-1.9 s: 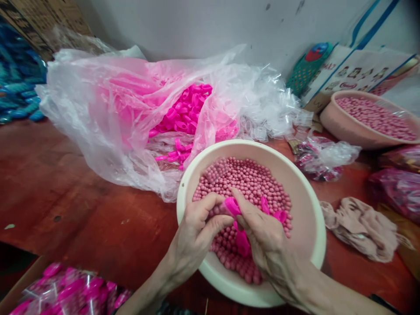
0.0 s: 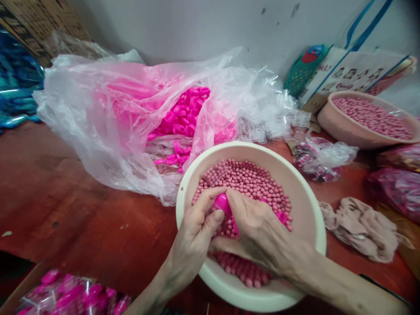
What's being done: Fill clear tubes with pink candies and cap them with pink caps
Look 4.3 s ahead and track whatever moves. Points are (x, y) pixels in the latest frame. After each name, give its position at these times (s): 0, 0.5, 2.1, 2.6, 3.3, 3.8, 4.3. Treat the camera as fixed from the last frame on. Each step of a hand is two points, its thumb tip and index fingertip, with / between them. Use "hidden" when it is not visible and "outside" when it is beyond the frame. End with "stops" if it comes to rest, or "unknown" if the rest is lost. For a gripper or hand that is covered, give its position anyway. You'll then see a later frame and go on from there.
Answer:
pink plastic cap: hidden hidden hidden (264, 207) (266, 204) (253, 210) (253, 204)
right hand: (217, 234)/(222, 208) (217, 222)/(225, 211) (260, 200)/(262, 196) (262, 212)/(265, 209) (263, 206)/(265, 202) (264, 209)/(264, 210) (264, 204)/(261, 208)

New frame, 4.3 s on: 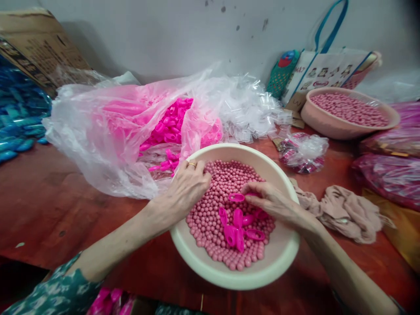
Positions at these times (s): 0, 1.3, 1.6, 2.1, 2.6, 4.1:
pink plastic cap: (237, 199) (245, 181) (236, 192) (235, 195) (233, 195) (228, 186)
clear candy tube: (205, 178) (233, 193) (231, 201) (231, 205) (229, 203) (226, 198)
left hand: (195, 187)/(208, 182) (238, 204)/(241, 197) (237, 209)/(237, 208) (236, 215)/(239, 213) (233, 211)/(239, 209) (230, 198)/(234, 173)
right hand: (246, 197)/(244, 201) (257, 189)/(249, 179) (253, 201)/(240, 189) (246, 202)/(238, 202) (247, 206)/(236, 204) (232, 199)/(227, 177)

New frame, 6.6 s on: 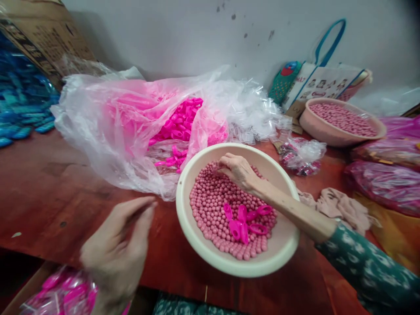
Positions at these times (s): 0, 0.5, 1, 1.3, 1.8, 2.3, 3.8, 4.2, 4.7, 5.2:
pink plastic cap: (242, 214) (242, 214) (237, 214) (242, 188) (227, 188) (221, 188) (214, 184) (214, 178) (208, 183) (209, 183)
clear candy tube: (217, 169) (226, 187) (218, 190) (221, 191) (220, 194) (216, 197) (213, 197) (213, 191) (208, 198) (209, 198)
left hand: (163, 208)/(161, 196) (228, 191)/(229, 185) (222, 192)/(223, 184) (224, 194)/(225, 186) (225, 198)/(228, 189) (223, 195)/(223, 178) (217, 191)/(215, 176) (217, 185)/(215, 169) (211, 187)/(211, 178) (212, 185)/(212, 179)
right hand: (221, 169)/(221, 173) (234, 193)/(233, 185) (240, 220)/(242, 221) (246, 195)/(238, 194) (244, 201)/(225, 185) (232, 226)/(219, 201) (209, 206)/(213, 190) (211, 208)/(213, 183) (202, 208)/(212, 194) (200, 205)/(212, 195)

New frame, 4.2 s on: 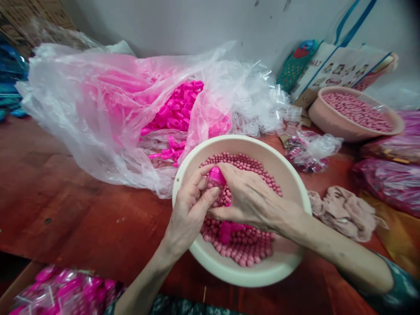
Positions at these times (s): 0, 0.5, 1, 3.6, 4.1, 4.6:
pink plastic cap: (217, 177) (209, 182) (210, 182) hidden hidden hidden
clear candy tube: (216, 192) (210, 200) (212, 201) hidden hidden hidden
clear candy tube: hidden hidden hidden hidden (277, 141) (241, 174)
clear candy tube: hidden hidden hidden hidden (285, 137) (250, 173)
left hand: (221, 186)/(218, 166) (213, 188)/(214, 176) (215, 186)/(215, 178) unknown
right hand: (213, 210)/(215, 182) (202, 209)/(214, 193) (201, 207)/(214, 195) unknown

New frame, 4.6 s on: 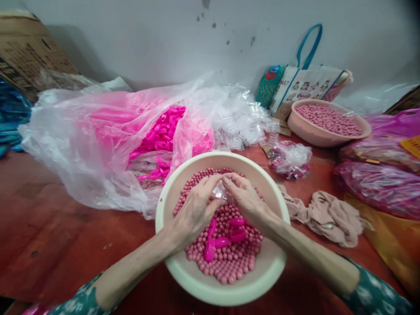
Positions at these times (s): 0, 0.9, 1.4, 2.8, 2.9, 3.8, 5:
clear candy tube: (217, 190) (205, 200) (202, 205) (212, 191) (215, 195) (210, 192) (209, 187)
clear candy tube: (225, 188) (223, 205) (220, 202) (230, 190) (231, 189) (230, 191) (233, 186)
left hand: (225, 198)/(229, 175) (206, 204)/(203, 208) (204, 211)/(209, 203) (212, 204)/(215, 198) (213, 204)/(216, 196) (218, 194)/(217, 189) (208, 191)/(209, 187)
right hand: (221, 177)/(217, 180) (223, 200)/(225, 194) (225, 198)/(226, 192) (230, 193)/(239, 197) (231, 193)/(238, 198) (230, 195)/(232, 198) (233, 190)/(236, 194)

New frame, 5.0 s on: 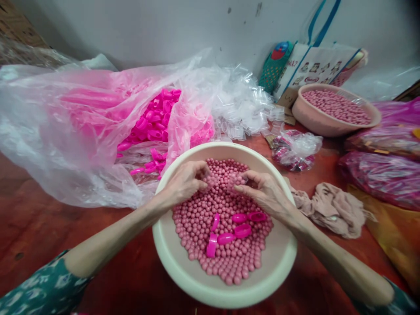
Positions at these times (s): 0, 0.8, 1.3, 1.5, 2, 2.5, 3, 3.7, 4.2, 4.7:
clear candy tube: (210, 181) (230, 186) (225, 179) (223, 178) (210, 166) hidden hidden hidden hidden hidden
clear candy tube: (237, 180) (249, 171) (248, 172) (247, 172) (243, 176) (237, 178) (229, 184) (226, 188) (228, 171) hidden
left hand: (209, 186)/(210, 182) (230, 195)/(231, 187) (227, 189)/(228, 175) (224, 185)/(227, 174) (207, 174)/(211, 169) (239, 190)/(241, 186) (231, 196)/(230, 191) (223, 194)/(223, 194) (222, 177)/(228, 173) (201, 176)/(204, 177)
right hand: (237, 184)/(240, 189) (246, 175)/(245, 173) (246, 176)/(245, 175) (245, 176)/(245, 175) (241, 182)/(242, 182) (238, 187)/(232, 166) (235, 190)/(228, 178) (234, 197)/(232, 198) (233, 170)/(230, 170) unknown

